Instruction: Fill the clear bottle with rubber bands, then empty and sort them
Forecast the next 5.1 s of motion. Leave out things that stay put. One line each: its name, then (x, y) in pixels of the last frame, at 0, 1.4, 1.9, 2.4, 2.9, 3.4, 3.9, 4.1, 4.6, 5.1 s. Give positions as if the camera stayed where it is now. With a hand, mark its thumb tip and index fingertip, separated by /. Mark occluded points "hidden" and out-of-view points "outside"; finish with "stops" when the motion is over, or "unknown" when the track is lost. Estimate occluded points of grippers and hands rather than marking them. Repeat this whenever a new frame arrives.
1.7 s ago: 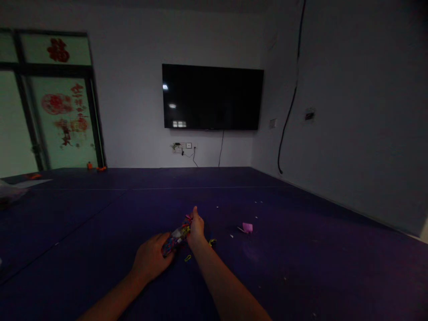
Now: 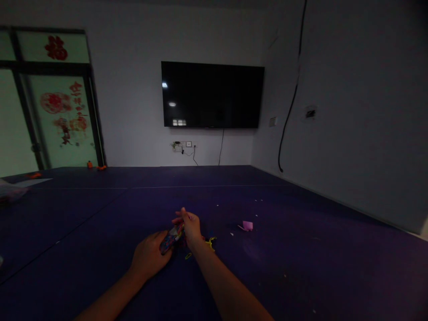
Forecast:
bunch of colorful rubber bands: (183, 229) (182, 233) (184, 234) (183, 232) (182, 234) (182, 234) (179, 234) (180, 235) (180, 236) (179, 239)
left hand: (168, 248)/(171, 240) (165, 247)/(170, 237) (167, 248)/(171, 236) (167, 246)/(171, 234) (167, 246)/(171, 233) (166, 246)/(169, 234) (165, 245)/(168, 235) (166, 245)/(169, 233) stops
right hand: (182, 207)/(175, 216) (177, 212)/(174, 209) (182, 207)/(172, 215) (178, 216)/(179, 206) (178, 209)/(172, 216) (182, 210)/(171, 215) (177, 217)/(176, 206) (178, 217)/(176, 207) (181, 211)/(176, 207) (180, 208)/(171, 213)

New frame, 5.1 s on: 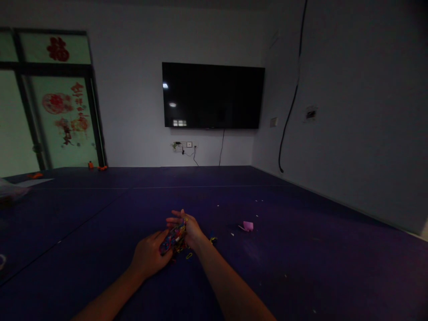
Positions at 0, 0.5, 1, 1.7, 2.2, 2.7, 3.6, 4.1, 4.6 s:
small clear bottle: (171, 239) (172, 239) (171, 237) (170, 236) (172, 238) (170, 237) (170, 236) (168, 228) (170, 229)
bunch of colorful rubber bands: (181, 239) (181, 239) (180, 242) (180, 241) (182, 240) (180, 241) (182, 243) (190, 244) (190, 244)
left hand: (169, 248)/(173, 234) (168, 249)/(174, 233) (168, 246)/(171, 233) (168, 245)/(170, 232) (170, 247)/(173, 233) (168, 246)/(171, 233) (168, 245)/(171, 232) (169, 236)/(168, 229) (170, 238)/(169, 226)
right hand: (182, 208)/(172, 213) (185, 205)/(171, 212) (182, 208)/(176, 206) (178, 212)/(177, 205) (179, 211)/(182, 205) (182, 205)/(169, 214) (183, 204)/(169, 211) (184, 202)/(178, 208) (179, 215)/(180, 210)

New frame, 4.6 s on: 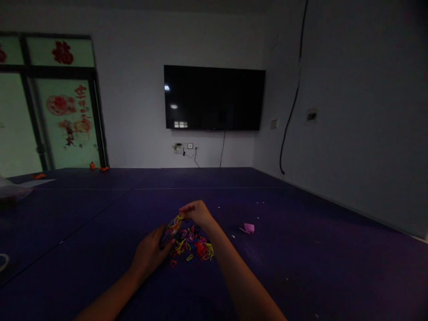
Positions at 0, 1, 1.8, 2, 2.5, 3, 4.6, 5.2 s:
small clear bottle: (171, 230) (171, 229) (172, 238) (171, 239) (143, 218) (139, 218) (159, 219) (159, 220)
bunch of colorful rubber bands: (193, 244) (193, 244) (193, 244) (193, 244) (185, 249) (195, 245) (192, 244) (180, 246)
left hand: (171, 239)/(170, 227) (173, 239)/(169, 227) (175, 244)/(175, 227) (175, 245)/(175, 228) (153, 221)/(147, 222) (150, 220)/(144, 225) (164, 225)/(159, 219) (164, 226)/(159, 219)
right hand: (180, 216)/(181, 211) (179, 222)/(176, 214) (179, 228)/(173, 215) (179, 233)/(171, 222) (167, 227)/(168, 227) (162, 249)/(162, 236) (201, 215)/(201, 223) (185, 229)/(186, 224)

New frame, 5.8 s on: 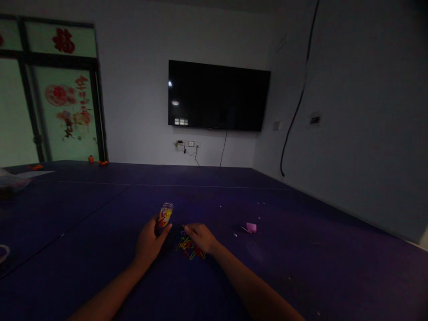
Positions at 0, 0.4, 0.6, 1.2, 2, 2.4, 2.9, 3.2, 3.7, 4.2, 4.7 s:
small clear bottle: (164, 217) (166, 218) (166, 218) (167, 218) (174, 222) (175, 225) (181, 237) stops
bunch of colorful rubber bands: (187, 243) (185, 243) (185, 240) (183, 242) (188, 241) (190, 240) (202, 233) (202, 224) (200, 225) (198, 224) (195, 224)
left hand: (170, 224)/(164, 216) (170, 225)/(164, 217) (170, 225)/(165, 217) (171, 225)/(165, 217) (176, 231)/(171, 223) (177, 234)/(172, 225) (178, 246)/(179, 235) (178, 248)/(181, 234) stops

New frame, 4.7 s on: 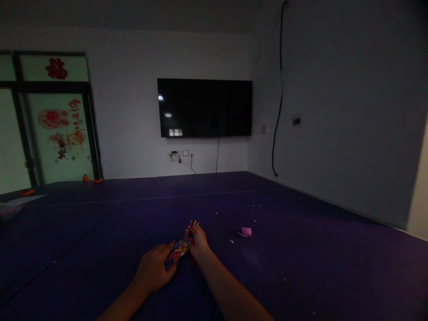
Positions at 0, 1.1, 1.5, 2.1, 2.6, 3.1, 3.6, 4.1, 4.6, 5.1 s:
right hand: (193, 218)/(191, 224) (195, 217)/(191, 224) (198, 215)/(193, 228) (196, 215)/(192, 229) (194, 216)/(190, 230) (191, 217)/(185, 226) (183, 228)/(184, 219) (184, 220)/(179, 224) (190, 219)/(177, 227) (183, 226)/(184, 216)

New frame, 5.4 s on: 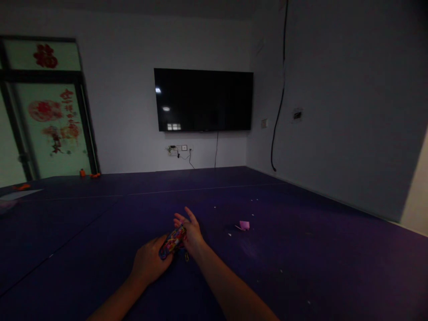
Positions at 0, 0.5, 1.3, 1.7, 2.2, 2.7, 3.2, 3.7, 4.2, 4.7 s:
small clear bottle: (172, 243) (170, 240) (169, 240) (170, 240) (173, 245) (174, 241) (168, 237) (163, 232) (164, 232) (167, 235)
bunch of colorful rubber bands: (181, 234) (180, 232) (179, 234) (180, 237) (182, 240) (186, 248) (182, 245) (183, 250) stops
left hand: (168, 252)/(171, 239) (167, 249)/(169, 238) (166, 249)/(168, 240) (167, 249)/(168, 236) (170, 252)/(172, 239) (166, 249)/(172, 234) (165, 242)/(166, 230) (162, 238)/(161, 227) (163, 239)/(162, 228) (163, 242)/(164, 230)
right hand: (180, 221)/(185, 208) (179, 221)/(180, 212) (177, 217)/(173, 222) (178, 222)/(177, 217) (175, 229)/(171, 218) (173, 235)/(168, 231) (179, 220)/(175, 216) (180, 216)/(178, 220) (189, 210)/(178, 221) (189, 213)/(173, 232)

